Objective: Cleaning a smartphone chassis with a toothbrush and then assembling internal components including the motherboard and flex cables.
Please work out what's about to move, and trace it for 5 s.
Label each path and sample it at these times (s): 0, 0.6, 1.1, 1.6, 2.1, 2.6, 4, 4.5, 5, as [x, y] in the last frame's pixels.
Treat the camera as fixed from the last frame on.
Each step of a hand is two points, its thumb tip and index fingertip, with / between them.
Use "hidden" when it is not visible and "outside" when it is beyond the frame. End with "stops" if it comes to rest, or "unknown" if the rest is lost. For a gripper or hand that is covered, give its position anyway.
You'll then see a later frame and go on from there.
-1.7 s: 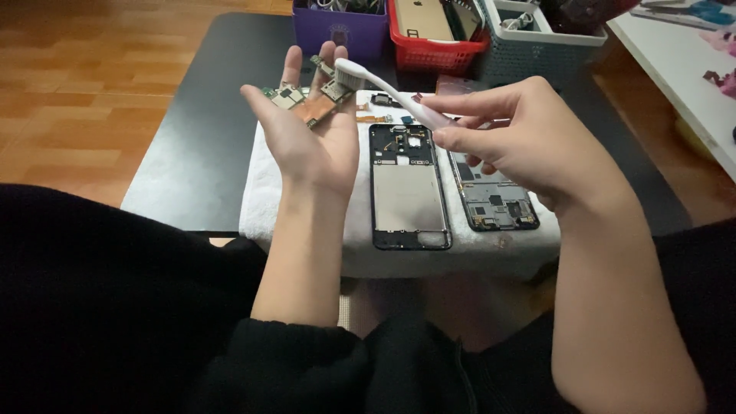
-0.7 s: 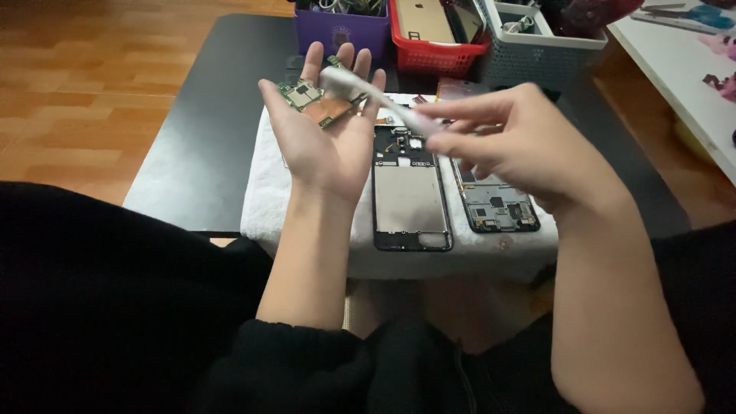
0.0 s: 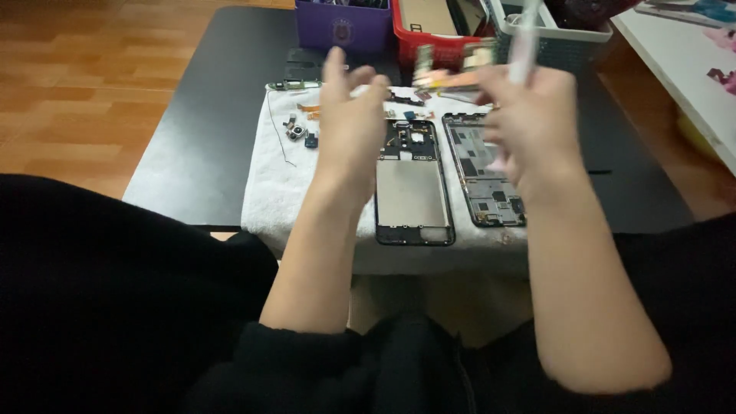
white and pink toothbrush: [520, 63] [524, 70] [406, 71] [418, 54] [423, 101] [431, 89] [396, 112] [394, 112] [405, 115]
motherboard with copper foil: [455, 71] [476, 91] stops
black speaker module: [405, 99] [405, 99] [386, 98] [351, 65] [368, 83] [386, 72] [357, 102] [358, 101] [344, 99]
left hand: [376, 81]/[332, 52] [263, 102]/[260, 70] [298, 84]/[300, 66] [379, 57]/[398, 85] [379, 74]/[376, 68] [386, 84]/[365, 76] [308, 72]/[356, 60] [310, 73]/[358, 56] [293, 70]/[331, 59]
right hand: [482, 68]/[482, 77] [504, 95]/[504, 97] [400, 110]/[408, 98] [377, 67]/[385, 85] [439, 118]/[421, 115] [444, 106]/[432, 102] [409, 125]/[392, 106] [407, 130]/[387, 121] [419, 137]/[403, 122]

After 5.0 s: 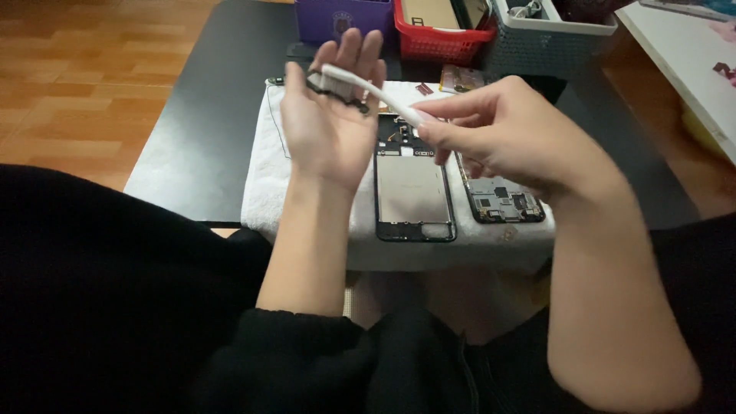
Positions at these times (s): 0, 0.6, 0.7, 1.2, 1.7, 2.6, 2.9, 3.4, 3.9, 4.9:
white and pink toothbrush: [403, 110] [414, 121] [406, 115] [417, 90] [404, 105] [395, 109] [388, 106] [390, 95] [390, 101] [387, 115]
black speaker module: [338, 93] [320, 90] [323, 91] [316, 82] [312, 83] [338, 93] [344, 91] [339, 86] [353, 97] [339, 98]
left hand: [290, 65]/[328, 53] [266, 69]/[307, 50] [271, 69]/[310, 52] [259, 67]/[297, 39] [254, 64]/[290, 44] [283, 64]/[323, 48] [293, 59]/[334, 48] [285, 56]/[329, 36] [313, 68]/[345, 50] [290, 80]/[323, 65]
right hand: [416, 132]/[401, 118] [437, 145]/[421, 131] [420, 139]/[405, 119] [435, 111]/[414, 97] [423, 126]/[404, 109] [407, 130]/[393, 114] [402, 129]/[387, 110] [402, 113]/[386, 99] [400, 116]/[388, 104] [401, 133]/[408, 163]

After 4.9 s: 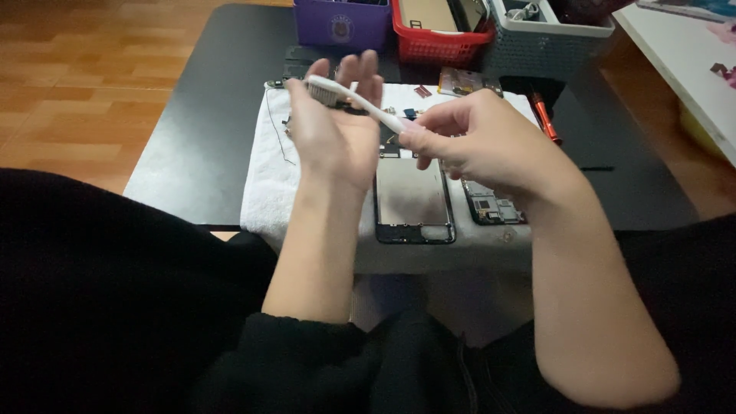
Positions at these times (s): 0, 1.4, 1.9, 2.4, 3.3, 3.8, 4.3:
white and pink toothbrush: [386, 118] [388, 124] [385, 121] [400, 110] [433, 55] [427, 55] [479, 29]
black speaker module: [338, 101] [325, 102] [332, 100] [315, 87] [401, 91] [391, 97] [396, 96]
small green circuit board with antenna wire: [277, 84] [277, 84] [277, 84] [277, 84] [277, 84] [277, 84] [301, 80]
left hand: [289, 84]/[322, 68] [270, 87]/[306, 72] [279, 78]/[314, 63] [261, 72]/[289, 45] [221, 82]/[228, 60] [256, 96]/[261, 95] [279, 94]/[273, 94]
right hand: [400, 135]/[407, 166] [400, 144]/[397, 163] [396, 137]/[394, 161] [415, 130]/[405, 142] [421, 93]/[427, 102] [411, 98]/[431, 92] [440, 70]/[445, 72]

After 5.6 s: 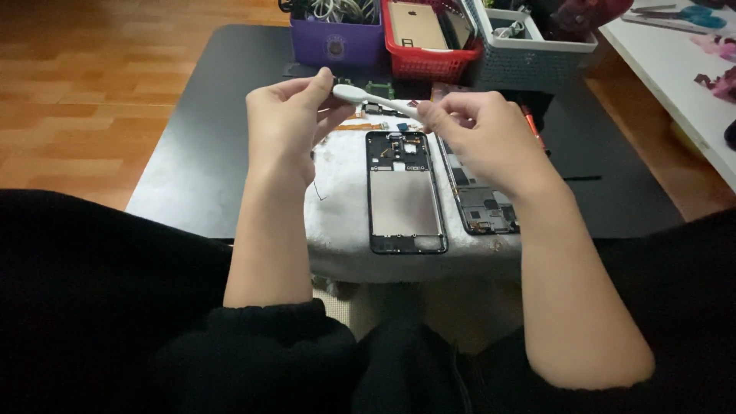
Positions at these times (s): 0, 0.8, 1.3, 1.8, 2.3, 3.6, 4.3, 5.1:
white and pink toothbrush: [412, 112] [411, 113] [415, 108] [426, 105] [411, 107] [427, 91] [434, 84] [438, 81]
small green circuit board with antenna wire: [361, 90] [345, 103] [339, 97] [330, 92] [343, 93] [360, 76] [367, 76] [372, 75]
left hand: [330, 72]/[340, 84] [333, 79]/[355, 97] [323, 72]/[338, 87] [312, 69]/[323, 82] [327, 66]/[349, 86] [361, 77]/[354, 59] [365, 84]/[352, 60] [366, 88]/[359, 62]
right hand: [420, 105]/[422, 132] [416, 103]/[418, 136] [422, 101]/[421, 133] [430, 95]/[431, 121] [415, 99]/[414, 132] [438, 85]/[427, 123] [443, 77]/[432, 112] [451, 75]/[438, 112]

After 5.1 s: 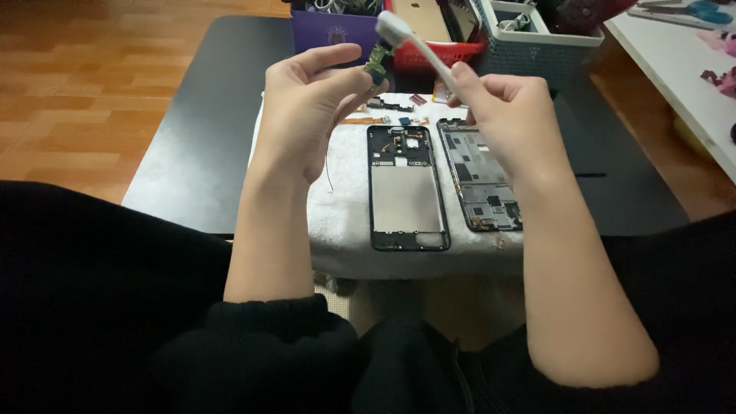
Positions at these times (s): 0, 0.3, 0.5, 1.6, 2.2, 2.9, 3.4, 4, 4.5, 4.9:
white and pink toothbrush: [444, 72] [451, 74] [433, 89] [635, 78] [644, 70] [640, 54] [603, 90] stops
small green circuit board with antenna wire: [378, 62] [381, 64] [374, 69] [346, 60] [305, 44] [252, 72] [282, 95] [270, 103] stops
left hand: [370, 79]/[362, 53] [370, 81]/[366, 52] [367, 81]/[362, 53] [350, 79]/[344, 51] [316, 71]/[315, 53] [234, 67]/[240, 82] [251, 92]/[244, 92] [352, 138]/[347, 147] [352, 157]/[359, 149] [362, 151]/[362, 146]
right hand: [457, 66]/[442, 106] [461, 63]/[447, 97] [442, 79]/[432, 108] [660, 70]/[661, 55] [641, 69]/[694, 64] [609, 43]/[626, 21] [548, 54]/[543, 43] [482, 127]/[486, 130] [499, 150]/[500, 154] [506, 146]/[512, 146]

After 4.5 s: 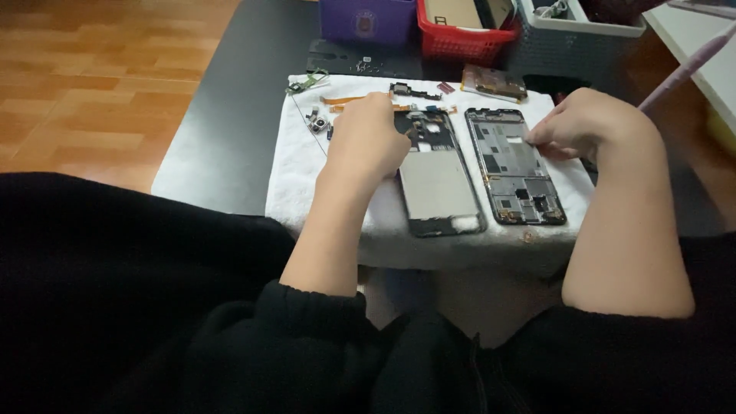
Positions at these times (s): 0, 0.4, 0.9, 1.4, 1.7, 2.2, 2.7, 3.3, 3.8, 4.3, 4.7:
black phone mid-frame: [438, 175] [440, 170] [442, 137] [454, 42] [498, 90] [566, 155] [549, 169] [540, 186] stops
grey metal phone chassis: [514, 167] [516, 165] [522, 162] [442, 191] [441, 194] [456, 205] [451, 182] [449, 158] [435, 151] stops
left hand: [378, 142]/[386, 135] [391, 136]/[392, 131] [397, 107]/[378, 64] [384, 60]/[362, 34] [446, 86]/[430, 41] [500, 181]/[420, 89] [475, 206]/[429, 113] [437, 198]/[442, 100] [381, 181]/[360, 135] [380, 181]/[373, 110] [380, 181]/[370, 104]
right hand: [530, 140]/[530, 144] [537, 136]/[544, 137] [534, 133]/[550, 148] [506, 138]/[489, 154] [543, 91]/[560, 25] [512, 147]/[564, 166] [506, 155]/[576, 146] [461, 201]/[450, 129] [458, 191]/[463, 119] [460, 185]/[440, 126] [494, 96]/[498, 61]

